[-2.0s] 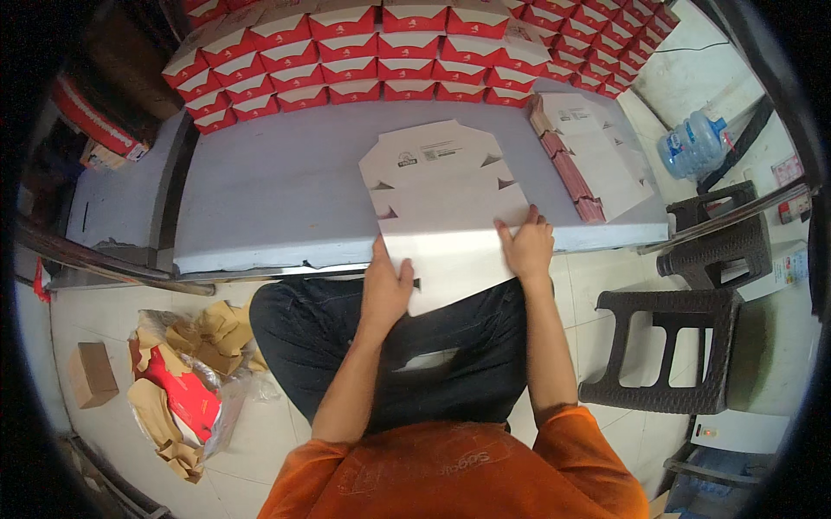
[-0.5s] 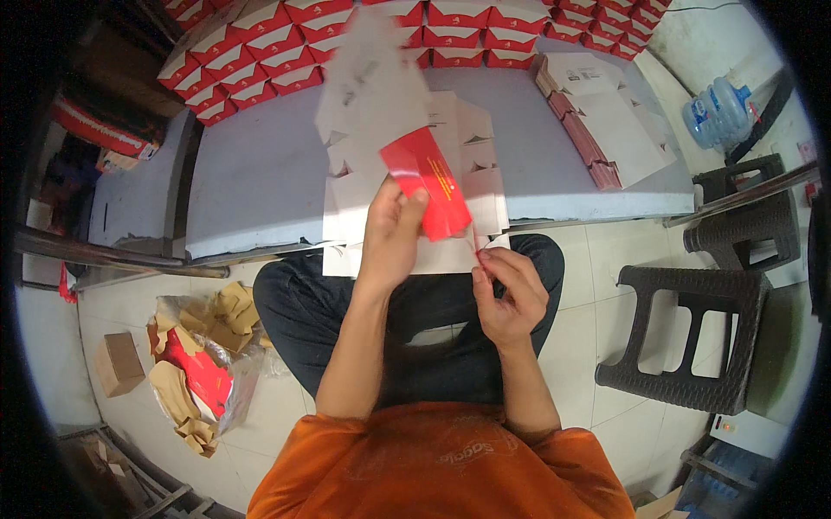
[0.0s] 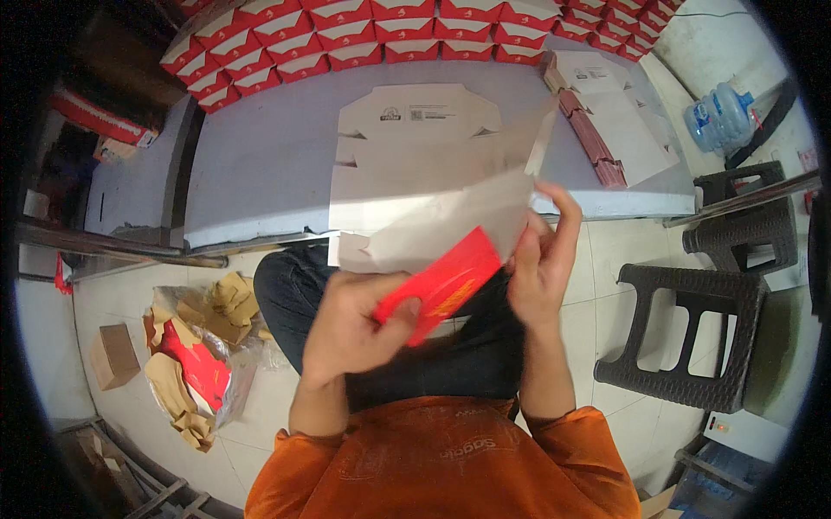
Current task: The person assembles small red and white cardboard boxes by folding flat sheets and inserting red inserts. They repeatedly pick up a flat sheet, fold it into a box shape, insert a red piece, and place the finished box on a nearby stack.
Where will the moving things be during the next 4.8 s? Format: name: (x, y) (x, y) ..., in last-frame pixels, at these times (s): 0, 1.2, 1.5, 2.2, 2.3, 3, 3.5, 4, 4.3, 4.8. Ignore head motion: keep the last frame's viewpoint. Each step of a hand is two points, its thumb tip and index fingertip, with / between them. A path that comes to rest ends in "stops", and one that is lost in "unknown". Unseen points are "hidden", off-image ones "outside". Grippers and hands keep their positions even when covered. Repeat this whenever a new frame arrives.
red and white folding box: (457, 240) (419, 261) (416, 261) (407, 269) (415, 262) (365, 291) (395, 319) (416, 251) (431, 237) (569, 2)
left hand: (420, 301)/(418, 296) (426, 311)/(432, 306) (432, 319)/(441, 302) (425, 251)/(433, 258) (422, 240)/(427, 251) (303, 295)/(317, 237) (418, 354)/(414, 233) (375, 275)/(355, 210) (384, 244)/(365, 218) (516, 199)/(474, 156)
right hand: (479, 241)/(493, 230) (471, 283)/(472, 263) (436, 310)/(431, 275) (455, 267)/(452, 230) (479, 247)/(482, 201) (445, 256)/(432, 246) (466, 326)/(432, 273) (477, 261)/(491, 225) (484, 246)/(506, 206) (593, 14)/(599, 26)

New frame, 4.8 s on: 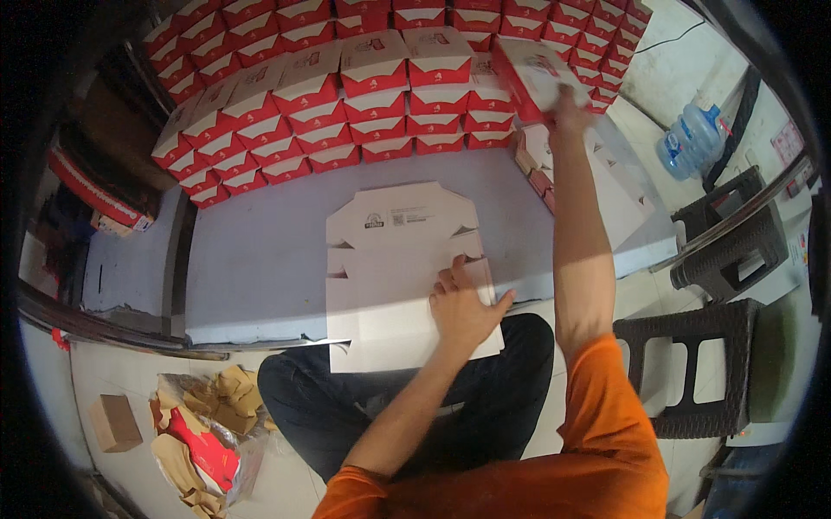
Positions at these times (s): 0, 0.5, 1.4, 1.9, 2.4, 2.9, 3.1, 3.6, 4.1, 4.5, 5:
red and white folding box: (536, 75) (517, 59) stops
red and white folding box: (408, 275) (410, 277) (413, 275) (377, 270) (436, 363) (398, 355) (406, 382) (407, 367) (396, 394) (406, 347) (408, 361)
left hand: (500, 291)/(457, 256) (453, 298)/(442, 293) (440, 283)/(448, 278) (470, 358)/(452, 313) (398, 384)/(388, 396) (387, 415)/(390, 390) (442, 411)/(447, 385) (427, 412)/(434, 407) (388, 353)/(396, 329) (426, 327)/(423, 310) (281, 415)/(298, 333)
right hand: (561, 84)/(567, 93) (530, 191)/(521, 193) (504, 301)/(521, 290) (470, 357)/(478, 337) (446, 366)/(454, 341) (467, 384)/(474, 304) (449, 427)/(460, 353) (441, 409)/(427, 393) (436, 417)/(438, 372) (468, 365)/(440, 336) (525, 318)/(506, 292)

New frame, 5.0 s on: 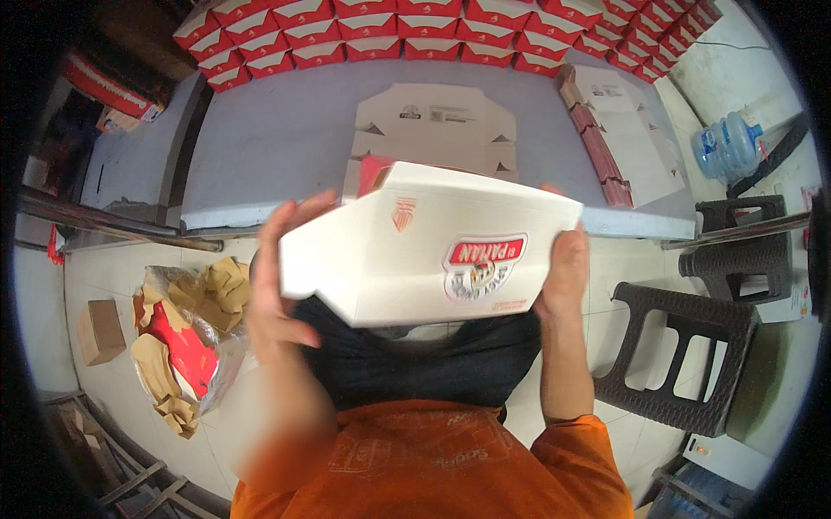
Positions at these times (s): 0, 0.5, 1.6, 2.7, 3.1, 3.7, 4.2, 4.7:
red and white folding box: (573, 10) (573, 10) (573, 10) (573, 10) (573, 10) (603, 18) outside (578, 1)
red and white folding box: (428, 247) (428, 295) (400, 274) (183, 21) outside stops
left hand: (268, 301)/(302, 205) (433, 314)/(424, 204) (372, 199)/(384, 192) (169, 51)/(150, 49) (158, 65)/(156, 59) (158, 57)/(171, 49) (235, 121)/(235, 119) (380, 253)/(372, 243)
right hand: (556, 226)/(535, 199) (493, 312)/(465, 252) (453, 353)/(431, 304) (245, 24)/(234, 1) (649, 34)/(665, 48) (615, 10)/(607, 10) (457, 24)/(462, 28) (604, 23)/(619, 29)

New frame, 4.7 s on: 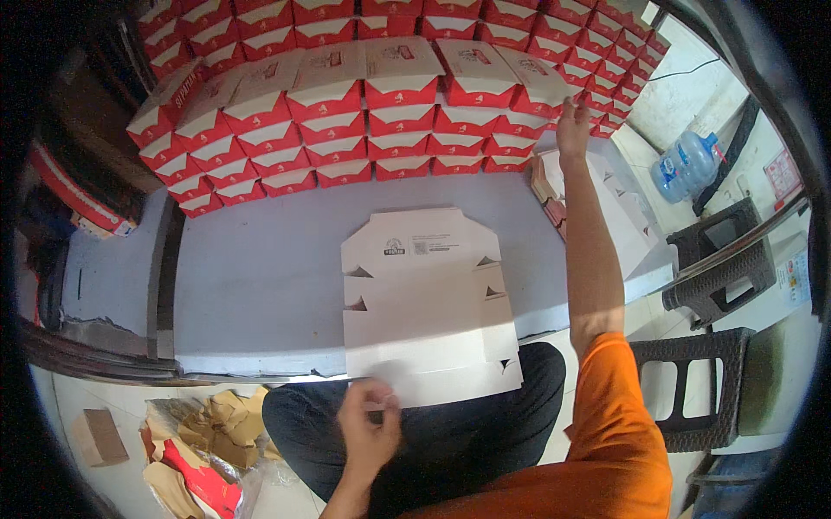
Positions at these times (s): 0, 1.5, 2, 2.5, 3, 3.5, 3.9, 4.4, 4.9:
red and white folding box: (538, 83) (530, 79) (518, 75) (515, 72) (536, 81) (533, 91) stops
red and white folding box: (428, 305) (415, 304) (427, 300) (427, 298) (433, 302) (379, 316) (351, 336) (443, 433) (411, 431)
left hand: (391, 398)/(382, 391) (486, 304)/(459, 283) (489, 300)/(463, 292) (479, 304)/(463, 294) (462, 306)/(454, 306) (474, 349)/(453, 319) (489, 385)/(460, 343) (407, 437)/(398, 446) (421, 457)/(426, 434)
right hand: (564, 100)/(577, 100) (551, 94)/(550, 98) (546, 86)/(543, 91) (543, 70)/(542, 78) (572, 96)/(564, 97) (496, 375)/(505, 362) (490, 390)/(503, 377) (453, 429)/(453, 396) (458, 457)/(448, 382)

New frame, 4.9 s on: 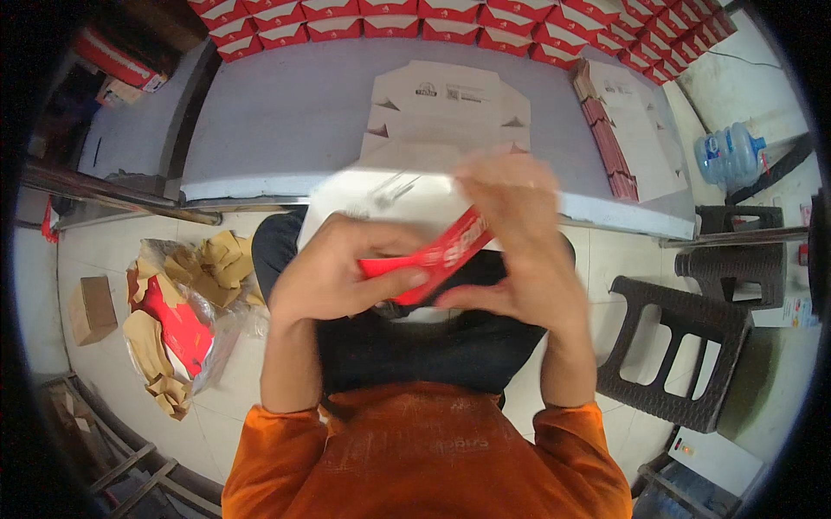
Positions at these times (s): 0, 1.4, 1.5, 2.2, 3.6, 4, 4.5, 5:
red and white folding box: (409, 227) (431, 181) (432, 179) (430, 211) (379, 246) (444, 215) (291, 241) outside
left hand: (410, 283)/(423, 256) (393, 173)/(401, 144) (392, 173)/(402, 143) (445, 187)/(444, 184) (274, 282)/(340, 165) (404, 212)/(378, 167) (269, 168)/(309, 160) (333, 297)/(337, 282)
right hand: (451, 297)/(465, 176) (446, 293)/(471, 229) (447, 290)/(472, 225) (494, 216)/(490, 174) (458, 268)/(459, 223) (505, 213)/(515, 180) (365, 230)/(330, 151) outside

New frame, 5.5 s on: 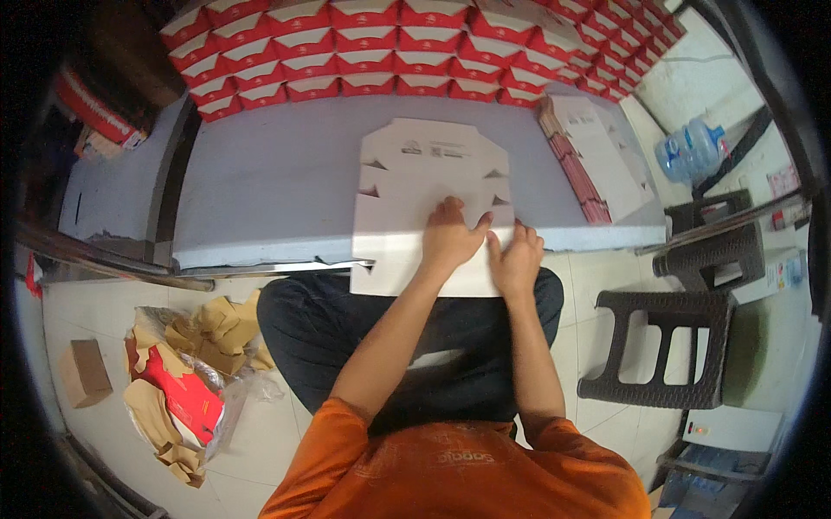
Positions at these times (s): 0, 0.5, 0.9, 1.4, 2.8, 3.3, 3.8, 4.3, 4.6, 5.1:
red and white folding box: (428, 208) (467, 215) (497, 184) (520, 294) (488, 306) (488, 298) (457, 283) (449, 297) (491, 317) (476, 286)
left hand: (484, 218)/(459, 204) (470, 222)/(471, 228) (489, 245)/(479, 217) (454, 318)/(443, 326) (474, 332)/(477, 319) (469, 264)/(465, 247) (474, 285)/(471, 260) (399, 352)/(402, 258) (469, 338)/(452, 231) (368, 308)/(377, 219)
right hand: (495, 234)/(520, 214) (484, 260)/(509, 229) (506, 274)/(513, 260) (503, 294)/(512, 269) (493, 335)/(500, 306) (493, 300)/(498, 274) (485, 296)/(479, 230) (493, 263)/(484, 247) (522, 327)/(491, 276) (496, 287)/(498, 251)

